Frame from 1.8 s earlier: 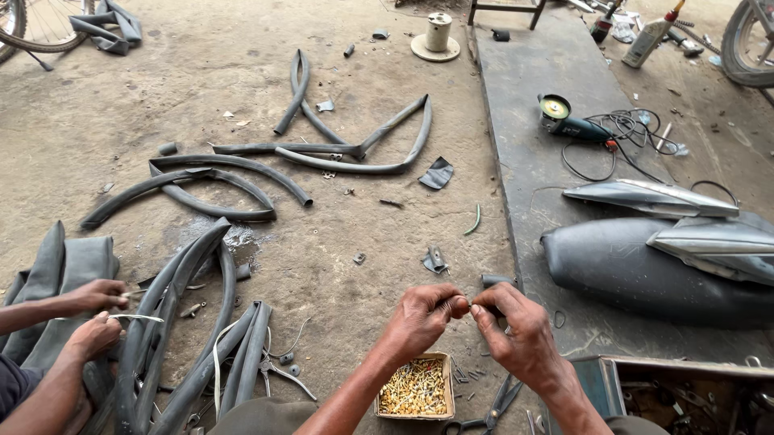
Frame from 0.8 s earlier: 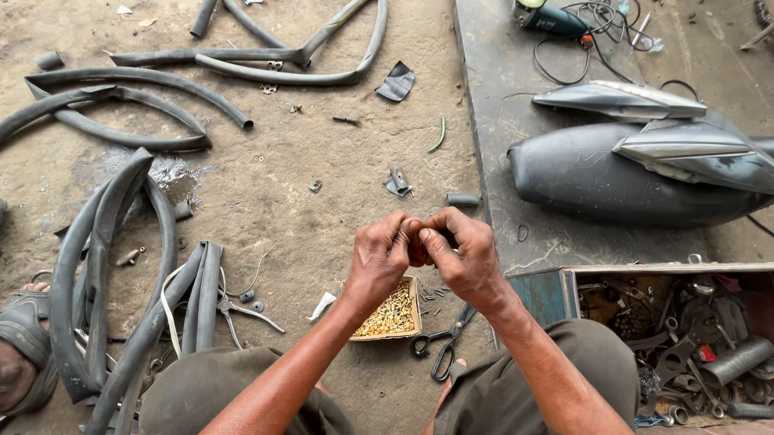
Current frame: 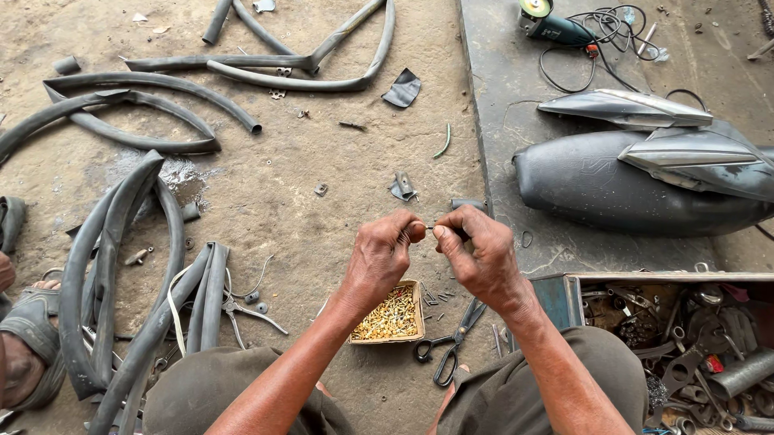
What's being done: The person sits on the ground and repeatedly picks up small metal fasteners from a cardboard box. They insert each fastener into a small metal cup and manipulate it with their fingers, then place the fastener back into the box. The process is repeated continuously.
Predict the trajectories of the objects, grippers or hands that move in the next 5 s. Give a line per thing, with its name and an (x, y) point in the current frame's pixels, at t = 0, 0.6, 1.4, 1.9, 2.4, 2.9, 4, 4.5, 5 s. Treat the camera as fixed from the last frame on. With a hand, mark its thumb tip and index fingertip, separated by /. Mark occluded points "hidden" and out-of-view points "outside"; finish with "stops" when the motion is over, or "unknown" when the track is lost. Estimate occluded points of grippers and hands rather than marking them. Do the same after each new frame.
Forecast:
left hand: (418, 225)/(417, 230) (420, 239)/(424, 245) (428, 227)/(435, 222) (429, 223)/(436, 213) (431, 232)/(433, 210) (432, 232)/(429, 222) (428, 237)/(426, 235) (425, 247)/(424, 245) (418, 236)/(423, 232)
right hand: (437, 229)/(440, 230) (433, 240)/(435, 241) (454, 218)/(449, 220) (435, 223)/(431, 213) (443, 233)/(434, 220) (450, 234)/(449, 217) (440, 235)/(442, 241) (432, 241)/(436, 250) (427, 228)/(434, 240)

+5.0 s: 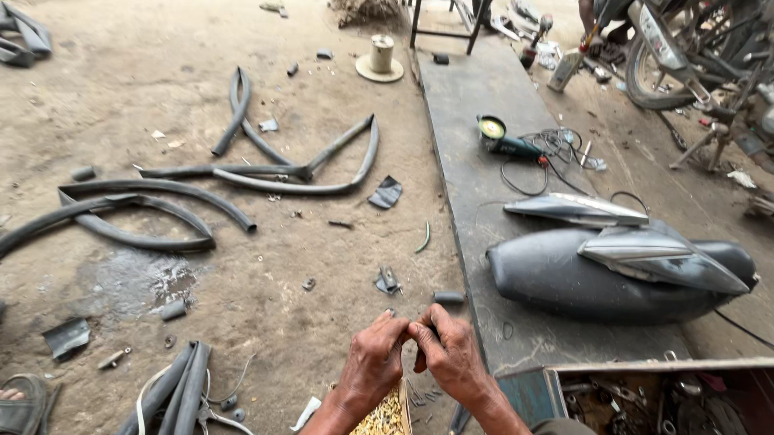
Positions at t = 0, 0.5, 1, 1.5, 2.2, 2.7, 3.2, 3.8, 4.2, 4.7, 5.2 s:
small brass valve pin with black sleeve: (416, 307) (415, 297) (410, 307) (413, 311) (425, 321) (431, 327) (432, 330) (434, 326) (440, 337) (438, 344) (437, 350)
left hand: (404, 330)/(408, 326) (409, 305)/(409, 297) (402, 304)/(398, 287) (403, 310)/(409, 306) (411, 318)/(414, 321) (420, 322)/(426, 332) (421, 325)/(421, 335) (429, 326)/(430, 344) (432, 333)/(434, 347) (427, 339)/(429, 344) (429, 345)/(425, 358)
right hand: (412, 323)/(419, 335) (425, 302)/(419, 302) (422, 316)/(416, 301) (424, 314)/(421, 311) (432, 328)/(432, 316) (441, 324)/(439, 325) (441, 336)/(440, 327) (445, 337)/(442, 325) (446, 338)/(445, 332) (443, 347)/(442, 342) (440, 351)/(441, 353)

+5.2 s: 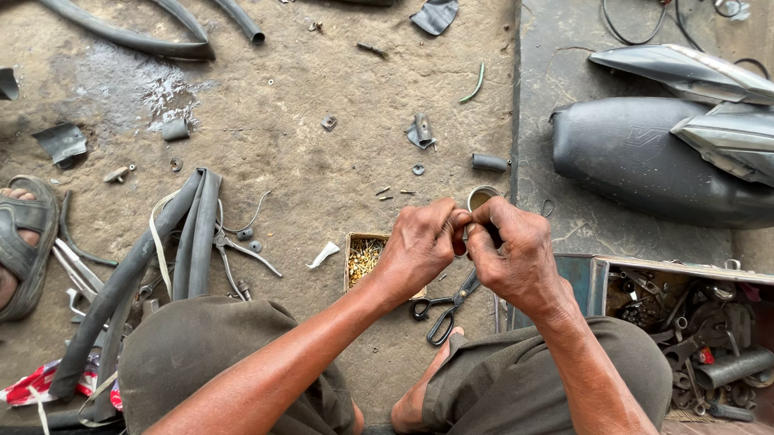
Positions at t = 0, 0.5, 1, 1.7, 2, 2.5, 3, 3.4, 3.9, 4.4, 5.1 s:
small brass valve pin with black sleeve: (472, 221) (469, 194) (465, 203) (469, 221) (467, 221) (465, 196) (467, 195) (470, 215) (476, 230) (474, 240) (487, 236)
left hand: (464, 214)/(455, 227) (450, 185)/(448, 186) (445, 206)/(450, 199) (455, 217)/(464, 217) (452, 220)/(453, 224) (456, 189)/(449, 194) (456, 193)/(457, 175) (463, 210)/(470, 193) (471, 225)/(474, 224) (468, 237)/(475, 224) (476, 228)/(474, 243)
right hand: (476, 223)/(476, 225) (486, 202)/(479, 205) (477, 207)/(473, 206) (476, 226)/(478, 220) (472, 226)/(474, 222) (473, 199)/(468, 202) (479, 202)/(477, 197) (482, 218)/(484, 214) (487, 233)/(490, 228) (484, 242)/(489, 238) (495, 238)/(500, 237)

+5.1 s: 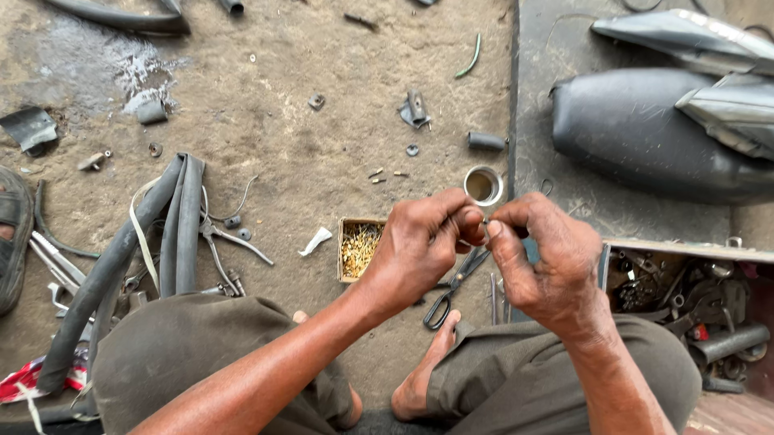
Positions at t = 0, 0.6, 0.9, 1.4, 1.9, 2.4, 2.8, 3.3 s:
small brass valve pin with black sleeve: (485, 221) (470, 206) (452, 182) (466, 168) (465, 177) (463, 192) (455, 191) (450, 187)
left hand: (473, 213)/(471, 229) (461, 199)/(461, 215) (450, 168)/(446, 183) (454, 158)/(458, 173) (462, 183)/(456, 175) (447, 191)/(444, 193) (448, 184)/(459, 189) (438, 187)/(440, 193)
right hand: (494, 224)/(499, 223) (475, 208)/(483, 209) (460, 181)/(466, 179) (486, 170)/(482, 172) (480, 180)/(477, 179) (473, 199)/(475, 192) (462, 196)/(470, 192) (457, 191)/(455, 194)

